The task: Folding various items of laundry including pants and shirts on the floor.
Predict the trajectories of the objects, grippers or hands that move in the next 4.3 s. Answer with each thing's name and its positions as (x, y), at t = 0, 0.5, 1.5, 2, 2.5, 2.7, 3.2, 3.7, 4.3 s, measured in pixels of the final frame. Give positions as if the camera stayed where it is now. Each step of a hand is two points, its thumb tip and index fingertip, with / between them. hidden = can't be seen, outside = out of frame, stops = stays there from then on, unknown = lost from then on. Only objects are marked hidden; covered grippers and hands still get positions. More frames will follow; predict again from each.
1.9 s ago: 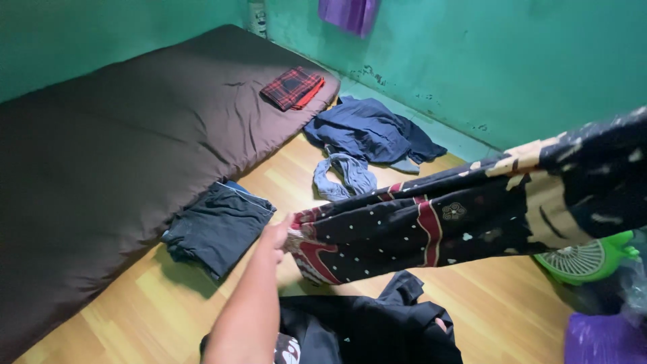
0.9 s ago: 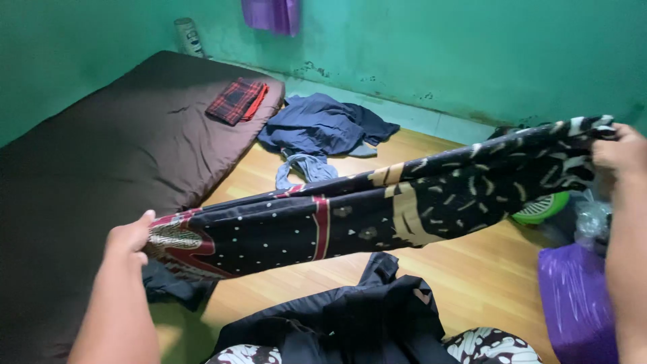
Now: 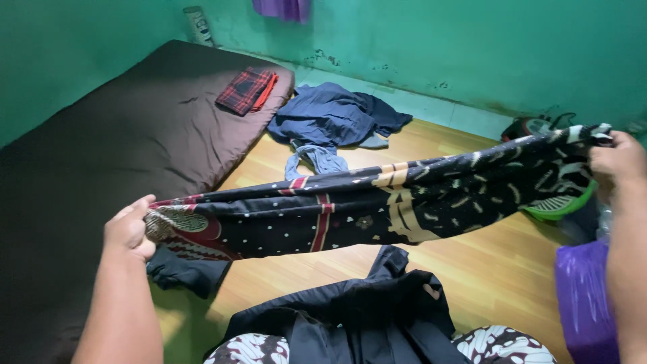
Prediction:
black patterned batik pants: (364, 207) (377, 214) (338, 224) (330, 223) (325, 209) (321, 201) stops
left hand: (145, 198)/(153, 195) (176, 219)/(175, 204) (129, 214)/(132, 214) (161, 203)/(145, 204) (297, 227)/(285, 204) (287, 233)/(273, 211) (294, 230)/(277, 206) (304, 228)/(287, 204) (303, 233)/(284, 210)
right hand: (592, 150)/(596, 139) (634, 135)/(625, 131) (536, 169)/(531, 168) (499, 180)/(505, 181) (384, 217)/(392, 195) (398, 227)/(406, 204) (387, 209)/(396, 190) (365, 212)/(377, 191) (351, 234)/(358, 213)

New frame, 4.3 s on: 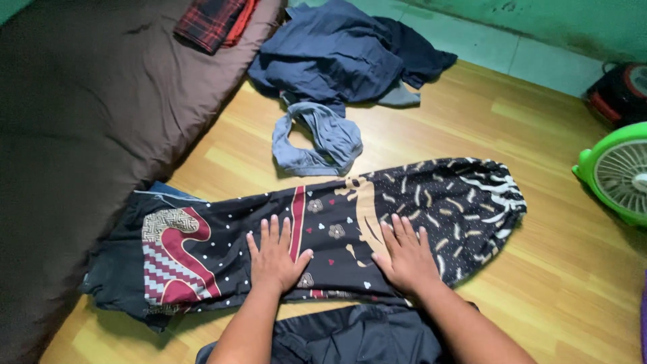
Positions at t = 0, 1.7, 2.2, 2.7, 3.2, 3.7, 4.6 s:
left hand: (309, 254)/(283, 219) (354, 260)/(329, 217) (358, 260)/(331, 217) (278, 244)/(249, 217) (176, 285)/(151, 284) (164, 285)/(160, 289) (171, 292)/(167, 296)
right hand: (376, 256)/(386, 223) (457, 323)/(439, 289) (366, 256)/(378, 224) (371, 259)/(384, 226) stops

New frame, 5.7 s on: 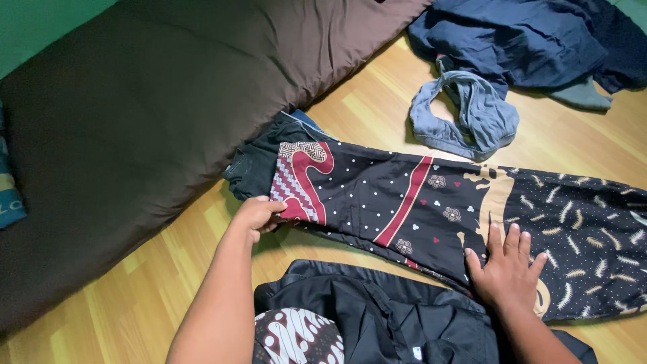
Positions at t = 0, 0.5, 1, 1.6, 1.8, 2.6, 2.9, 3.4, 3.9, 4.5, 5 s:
left hand: (284, 204)/(282, 207) (277, 198)/(277, 199) (288, 159)/(285, 173) (287, 155)/(287, 148) (288, 153)/(285, 153) (405, 236)/(400, 193) (412, 243)/(405, 201) (411, 243)/(405, 200) (410, 246)/(401, 199) (407, 216)/(391, 182) (409, 211)/(390, 172)
right hand: (469, 250)/(498, 224) (469, 251)/(498, 224) (466, 253)/(496, 225) (466, 255)/(495, 227) (466, 255)/(495, 227) (462, 255)/(491, 227) (465, 253)/(492, 226) (550, 250)/(587, 226) (560, 239)/(589, 214) (464, 230)/(477, 199) (515, 204)/(550, 179)

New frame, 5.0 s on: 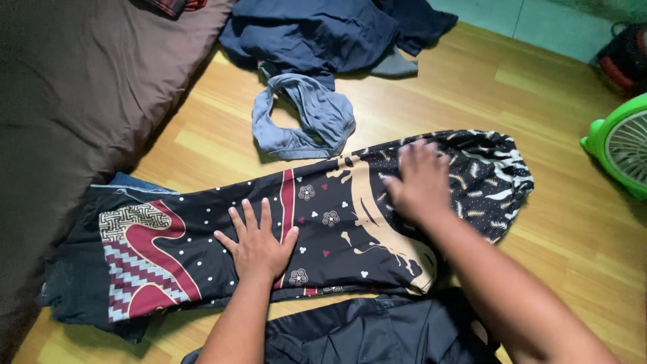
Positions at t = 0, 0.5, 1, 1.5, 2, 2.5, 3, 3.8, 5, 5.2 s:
black patterned batik pants: (331, 223) (331, 223) (331, 223) (331, 223) (331, 223) (331, 223) (333, 227) (335, 225) (364, 221) (384, 213)
left hand: (296, 230)/(262, 199) (294, 228)/(260, 196) (294, 227)/(260, 196) (294, 227)/(259, 196) (299, 227)/(258, 197) (269, 227)/(231, 200) (164, 264)/(132, 282) (155, 270)/(142, 278) (293, 226)/(289, 211) (326, 237)/(323, 230)
right hand: (384, 182)/(402, 148) (388, 226)/(401, 188) (449, 202)/(473, 171) (346, 216)/(347, 183) (357, 221)/(369, 187) (341, 256)/(345, 218) stops

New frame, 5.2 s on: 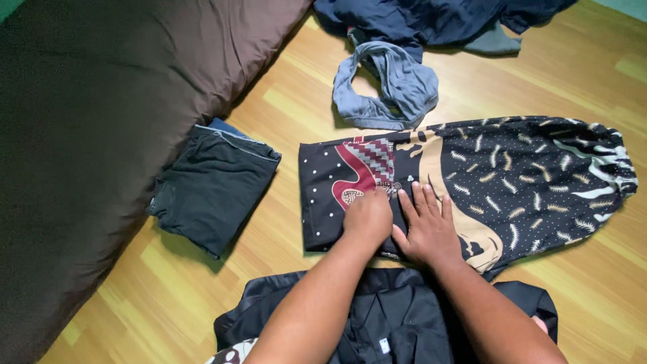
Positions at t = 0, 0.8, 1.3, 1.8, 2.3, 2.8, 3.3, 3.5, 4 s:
left hand: (382, 204)/(380, 196) (357, 212)/(336, 181) (357, 212)/(335, 180) (354, 216)/(339, 185) (386, 230)/(382, 225) (380, 219)/(376, 221) stops
right hand: (393, 227)/(403, 191) (393, 229)/(405, 191) (402, 230)/(409, 209) (399, 229)/(399, 215) (398, 223)/(402, 216) (401, 226)/(402, 215) (401, 228)/(395, 218) (405, 224)/(406, 216) (417, 215)/(419, 212)

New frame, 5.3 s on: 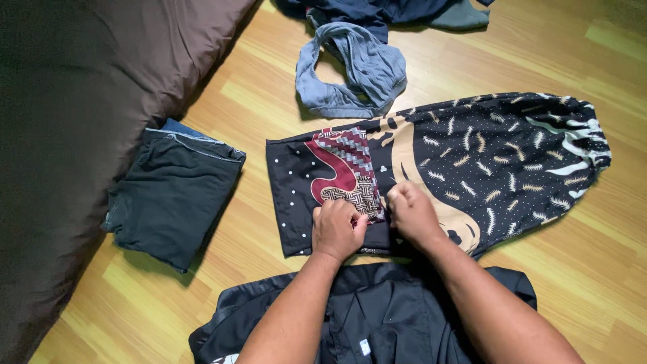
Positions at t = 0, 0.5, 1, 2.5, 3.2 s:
left hand: (366, 220)/(356, 222) (365, 218)/(357, 219) (363, 218)/(356, 196) (319, 199)/(298, 171) (325, 194)/(297, 168)
right hand: (389, 194)/(390, 201) (416, 177)/(413, 184) (481, 232)/(486, 235) (314, 196)/(317, 161) (355, 207)/(367, 171)

